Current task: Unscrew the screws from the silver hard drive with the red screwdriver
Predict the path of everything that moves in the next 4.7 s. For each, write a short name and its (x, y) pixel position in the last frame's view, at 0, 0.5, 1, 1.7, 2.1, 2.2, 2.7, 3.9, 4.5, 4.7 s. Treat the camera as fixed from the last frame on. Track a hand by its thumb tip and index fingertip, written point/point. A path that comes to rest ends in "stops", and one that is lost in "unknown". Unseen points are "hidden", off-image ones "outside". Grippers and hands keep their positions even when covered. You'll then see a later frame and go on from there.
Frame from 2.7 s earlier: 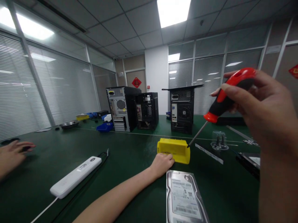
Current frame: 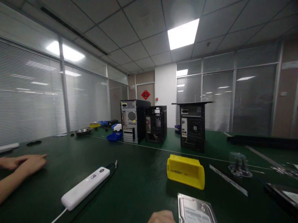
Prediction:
red and black screwdriver: hidden (216, 184) (181, 191) (185, 197) (188, 212) (190, 218) (211, 215) outside outside outside
silver hard drive: (197, 212) (197, 212) (197, 212) (197, 212) (197, 212) (197, 212) (197, 212) (197, 212) outside outside

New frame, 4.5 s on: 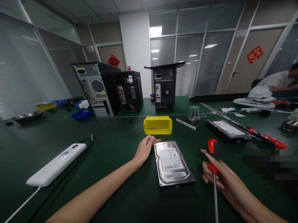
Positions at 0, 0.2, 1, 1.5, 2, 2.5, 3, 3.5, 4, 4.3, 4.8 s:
red and black screwdriver: (214, 166) (213, 166) (202, 159) (198, 156) (196, 156) (196, 160) (196, 160) (196, 160) (196, 160) (198, 161) (197, 159)
silver hard drive: (171, 162) (183, 173) (177, 173) stops
left hand: (156, 136)/(157, 142) (163, 141)/(164, 148) (154, 180)/(162, 184) (154, 190)/(160, 189) (157, 201)/(162, 198) (156, 209)/(165, 200) (157, 206)/(166, 196) (157, 209)/(166, 197) (156, 207)/(164, 194) (157, 209)/(164, 199) (168, 212)/(162, 195)
right hand: (206, 152)/(199, 151) (205, 153)/(199, 153) (196, 148)/(195, 151) (194, 143)/(190, 145) (194, 148)/(190, 147) (192, 152)/(189, 155) (191, 152)/(189, 153) (191, 152)/(190, 154) stops

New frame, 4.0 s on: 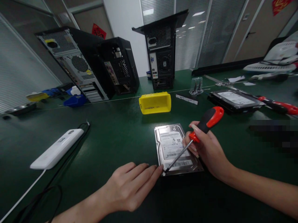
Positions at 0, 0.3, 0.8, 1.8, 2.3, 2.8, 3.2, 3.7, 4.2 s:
red and black screwdriver: (196, 134) (199, 136) (197, 133) (202, 114) (203, 117) (202, 117) (201, 117) (200, 118) (198, 118)
left hand: (152, 181)/(161, 169) (153, 183)/(160, 174) (165, 183)/(159, 169) (172, 159)/(168, 154) (171, 156)/(168, 152) (169, 154)/(167, 150) stops
right hand: (191, 127)/(190, 128) (193, 125)/(192, 128) (192, 124)/(192, 128) (190, 115)/(192, 114) (192, 118)/(193, 115) (190, 118)/(190, 116) (189, 118)/(189, 116) (189, 120)/(189, 116) (184, 122)/(185, 120)

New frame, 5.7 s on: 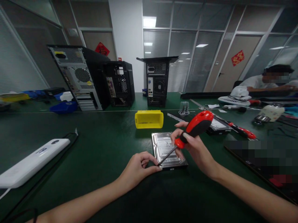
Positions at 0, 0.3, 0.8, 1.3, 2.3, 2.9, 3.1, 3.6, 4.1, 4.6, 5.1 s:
red and black screwdriver: (185, 136) (182, 135) (178, 137) (179, 137) (163, 128) (161, 129) (162, 131) (165, 135) (159, 133) stops
right hand: (181, 134)/(176, 127) (181, 133)/(172, 127) (172, 141)/(168, 130) (175, 140)/(169, 130) (158, 128)/(158, 102) (160, 111)/(152, 104) (164, 113)/(154, 105) (165, 126)/(156, 113) (161, 123)/(161, 105) (163, 118)/(153, 102) (161, 125)/(153, 107)

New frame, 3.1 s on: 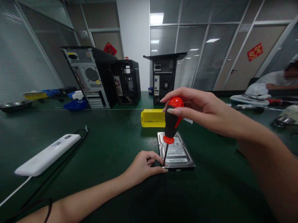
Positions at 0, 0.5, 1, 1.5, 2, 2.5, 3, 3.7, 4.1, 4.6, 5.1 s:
red and black screwdriver: (170, 130) (172, 135) (167, 133) (165, 131) (166, 132) (164, 134) (167, 133) (171, 133) (166, 133) (169, 131) (174, 136)
right hand: (172, 112)/(161, 103) (173, 125)/(164, 112) (168, 122)/(169, 104) (171, 117)/(160, 100) (169, 124)/(160, 105) (166, 119)/(154, 107) (166, 113)/(157, 109) (163, 113)/(163, 110) (165, 110)/(156, 113) (167, 109)/(157, 106) (175, 111)/(166, 115)

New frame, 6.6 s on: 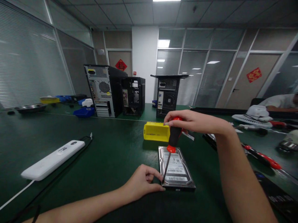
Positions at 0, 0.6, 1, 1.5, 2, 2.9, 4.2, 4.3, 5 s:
red and black screwdriver: (173, 144) (176, 145) (174, 149) (171, 149) (169, 150) (170, 152) (167, 151) (167, 152) (163, 150)
right hand: (168, 125)/(165, 128) (173, 129)/(171, 127) (172, 135)/(168, 131) (173, 135)/(166, 132) (168, 139)/(163, 134) (168, 139)/(166, 129) (159, 131)/(159, 125) (159, 132)/(158, 125) (155, 136)/(153, 132)

